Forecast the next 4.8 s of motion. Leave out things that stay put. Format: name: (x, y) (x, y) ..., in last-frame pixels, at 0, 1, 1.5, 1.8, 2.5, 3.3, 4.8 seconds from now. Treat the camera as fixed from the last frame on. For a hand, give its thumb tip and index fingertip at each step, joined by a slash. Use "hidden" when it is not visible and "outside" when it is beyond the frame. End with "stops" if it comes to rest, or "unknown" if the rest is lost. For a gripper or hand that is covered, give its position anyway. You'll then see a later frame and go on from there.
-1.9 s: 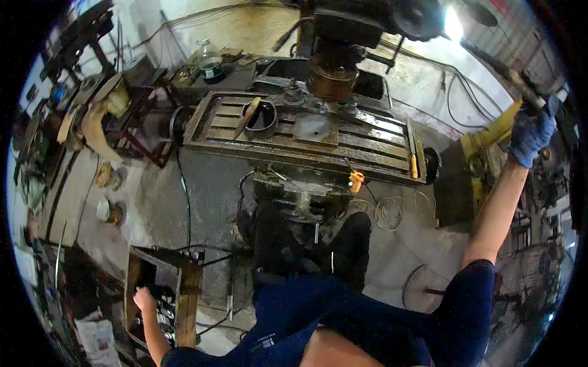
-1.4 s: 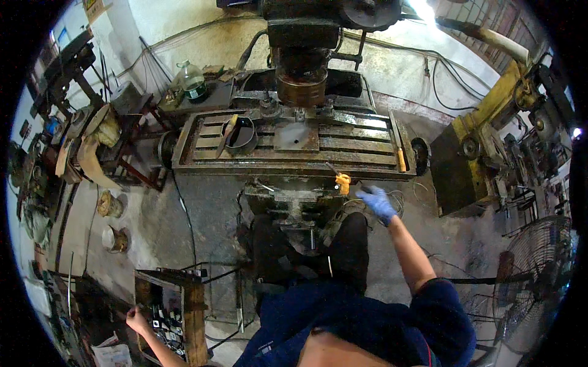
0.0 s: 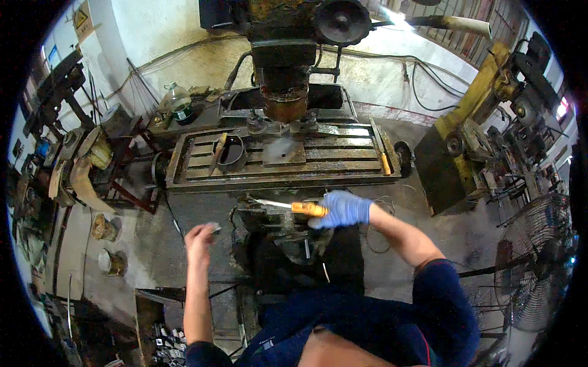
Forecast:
yellow air blow gun: (303, 208) (329, 190) stops
wooden-handled brush: (218, 151) (218, 151) (218, 151) (218, 151) (218, 151) (214, 149) (276, 140)
long machine feed lever: (437, 21) (437, 21) (437, 21) (437, 21) (415, 72) (418, 73) (408, 91)
small square metal block: (213, 228) (272, 143) (282, 131) (277, 132) (282, 132) stops
left hand: (208, 226)/(209, 226) (274, 148)/(272, 144) (283, 138)/(278, 132) (280, 137)/(273, 133) (281, 137)/(271, 135) (211, 166)/(211, 152) (267, 147)/(269, 143)
right hand: (314, 226)/(330, 218) (326, 196)/(333, 194) (375, 179)/(378, 175) (466, 47)/(463, 32) (466, 117)/(453, 110) (470, 116)/(454, 109) (449, 136)/(433, 142)

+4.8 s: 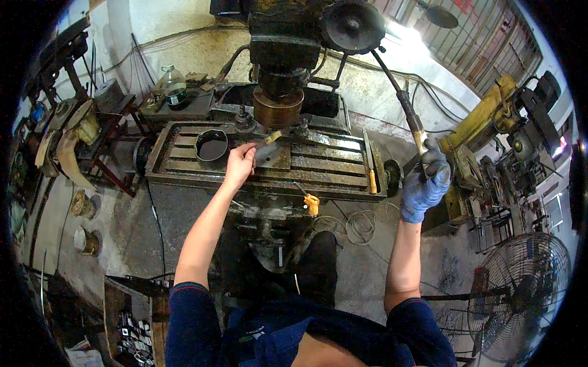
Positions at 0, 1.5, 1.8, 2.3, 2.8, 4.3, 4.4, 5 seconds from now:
yellow air blow gun: (311, 203) (311, 203) (311, 203) (311, 203) (310, 199) (267, 245) (267, 246) (261, 259)
wooden-handled brush: (264, 142) (269, 137) (255, 138) (206, 136) (205, 144) stops
long machine feed lever: (410, 113) (452, 93) (458, 77) (466, 48) stops
small square metal block: (274, 134) (274, 134) (274, 134) (274, 134) (274, 134) (225, 226) (226, 228) hidden
left hand: (254, 148)/(257, 144) (259, 149)/(258, 142) (248, 146)/(247, 138) (201, 150)/(198, 139) (186, 170)/(180, 157) (225, 224)/(229, 215) (224, 224)/(229, 216) (154, 269)/(154, 258)
right hand: (447, 168)/(428, 172) (488, 123)/(474, 106) (509, 67)/(491, 61) (372, 185)/(375, 176) (301, 210)/(305, 207) (274, 265)/(294, 259) (273, 264)/(294, 258) (276, 274)/(283, 264)

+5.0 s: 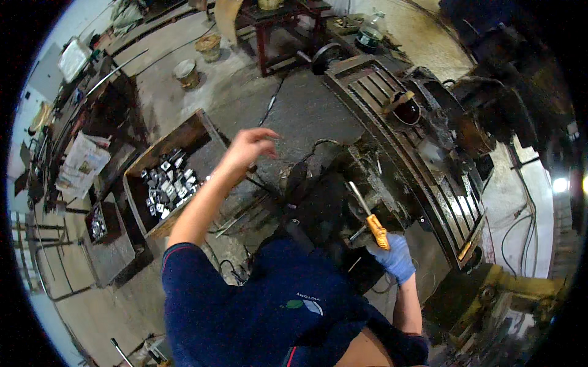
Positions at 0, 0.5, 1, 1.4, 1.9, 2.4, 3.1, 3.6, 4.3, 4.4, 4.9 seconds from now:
yellow air blow gun: (375, 227) (375, 222) (378, 228) (378, 225) (379, 227) (360, 223) (395, 224) (429, 209) (425, 220) stops
small square metal block: hidden hidden hidden hidden hidden (230, 112) (379, 171) (445, 152) (452, 151) (452, 149) (446, 143)
left hand: (270, 146)/(277, 137) (189, 172)/(186, 167) (191, 167)/(190, 163) (199, 153)/(191, 145) (211, 164)/(200, 160) (221, 106)/(228, 102) (374, 163)/(374, 162) (436, 156)/(430, 145) (439, 152)/(440, 147) (440, 151)/(440, 145) (435, 146)/(433, 136)
right hand: (367, 247)/(376, 244) (367, 241)/(375, 238) (367, 246)/(375, 240) (368, 245)/(375, 236) (368, 245)/(376, 239) (353, 243)/(362, 233) (390, 242)/(394, 246) (419, 214)/(422, 215) (425, 249)/(427, 248) (430, 254)/(430, 253) unknown

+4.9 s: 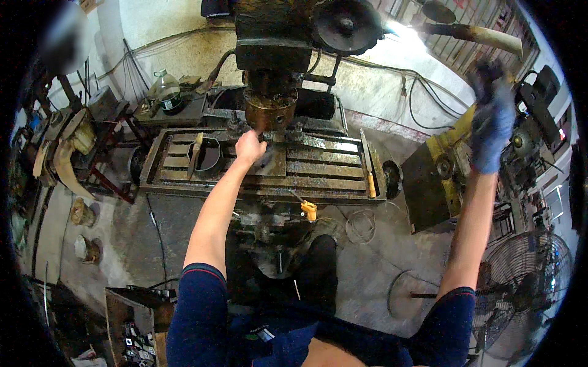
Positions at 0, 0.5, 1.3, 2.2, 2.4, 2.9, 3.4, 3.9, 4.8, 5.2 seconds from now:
yellow air blow gun: (309, 209) (309, 209) (309, 209) (309, 209) (309, 209) (309, 209) (309, 209) (309, 209) (308, 203) (335, 195)
long machine feed lever: (462, 31) (433, 99) (419, 110) (406, 115) (421, 117) (438, 100) (463, 96) (454, 81) (461, 44) (461, 44)
small square metal block: hidden hidden hidden hidden hidden hidden hidden hidden (159, 233) (190, 228)
left hand: (264, 144)/(257, 138) (264, 144)/(256, 145) (253, 158)/(254, 149) (154, 216)/(152, 204) (126, 241)/(122, 230) (129, 330)/(121, 322) (129, 324)/(124, 318) (125, 323)/(123, 321) (150, 234)/(155, 229) (181, 227)/(185, 221)
right hand: (498, 86)/(496, 64) (489, 157)/(471, 143) (464, 170)/(443, 164) (442, 172)/(426, 178) (445, 164)/(437, 167) (470, 150)/(464, 140) (485, 126)/(486, 113) (498, 114)/(495, 101) (297, 213)/(301, 206) (325, 208)/(342, 192)

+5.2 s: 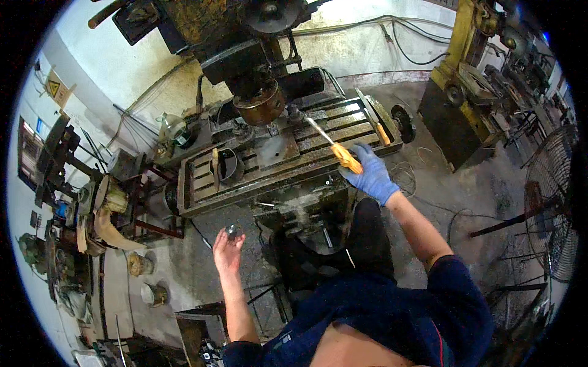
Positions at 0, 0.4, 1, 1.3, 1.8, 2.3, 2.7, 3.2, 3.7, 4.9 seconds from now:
yellow air blow gun: (342, 154) (292, 143) (313, 223) (314, 225) (325, 164) (332, 177) stops
wooden-handled brush: (216, 167) (216, 167) (216, 167) (216, 167) (216, 167) (216, 167) (216, 167) (216, 167) (216, 167) (244, 152)
long machine feed lever: outside outside outside outside outside outside outside outside (377, 39) (377, 36)
small square metal block: (231, 232) (226, 256) (269, 217) (269, 221) (276, 209) (271, 147) (272, 131) (269, 132) (271, 131) (274, 131)
left hand: (224, 234)/(225, 228) (220, 257)/(220, 252) (266, 215)/(267, 210) (267, 217)/(269, 212) (277, 210)/(272, 201) (273, 152)/(271, 147) (275, 138)/(273, 133) (272, 137)/(260, 133) (273, 136)/(264, 136) (237, 165)/(236, 159)
right hand: (340, 170)/(352, 150) (302, 156)/(310, 151) (325, 238)/(343, 226) (326, 239)/(344, 228) (327, 176)/(331, 169) (360, 193)/(365, 189) (384, 192)/(387, 188) (417, 17)/(413, 4) (446, 71)/(418, 60) (445, 65)/(417, 62)

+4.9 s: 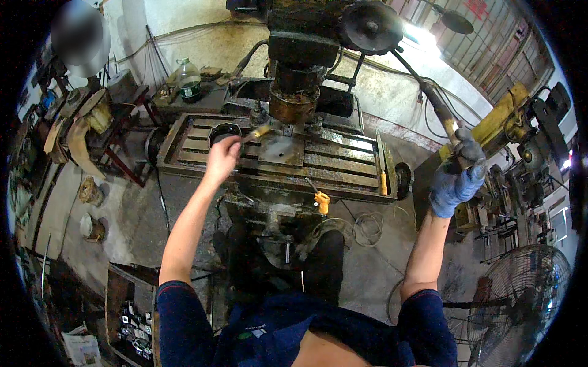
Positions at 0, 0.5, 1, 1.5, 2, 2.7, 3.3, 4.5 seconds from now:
yellow air blow gun: (322, 201) (322, 201) (322, 201) (322, 201) (322, 201) (322, 201) (322, 201) (358, 194)
wooden-handled brush: (250, 137) (274, 128) (274, 135) (281, 143) (278, 138) (276, 134) (259, 129) (224, 135)
long machine feed lever: (437, 103) (430, 105) (424, 109) (419, 117) (424, 115) (436, 90) hidden (480, 56)
left hand: (238, 145)/(239, 140) (268, 133)/(266, 128) (266, 140)/(266, 135) (269, 148)/(270, 143) (264, 147)/(265, 142) (266, 143)/(266, 137) (249, 141)/(249, 136) (189, 189)/(187, 179)
right hand: (484, 161)/(464, 146) (477, 167)/(456, 155) (464, 171)/(443, 165) (454, 175)/(431, 175) (461, 174)/(441, 159) (493, 126)/(474, 119) (526, 59)/(512, 55) (337, 208)/(348, 197)

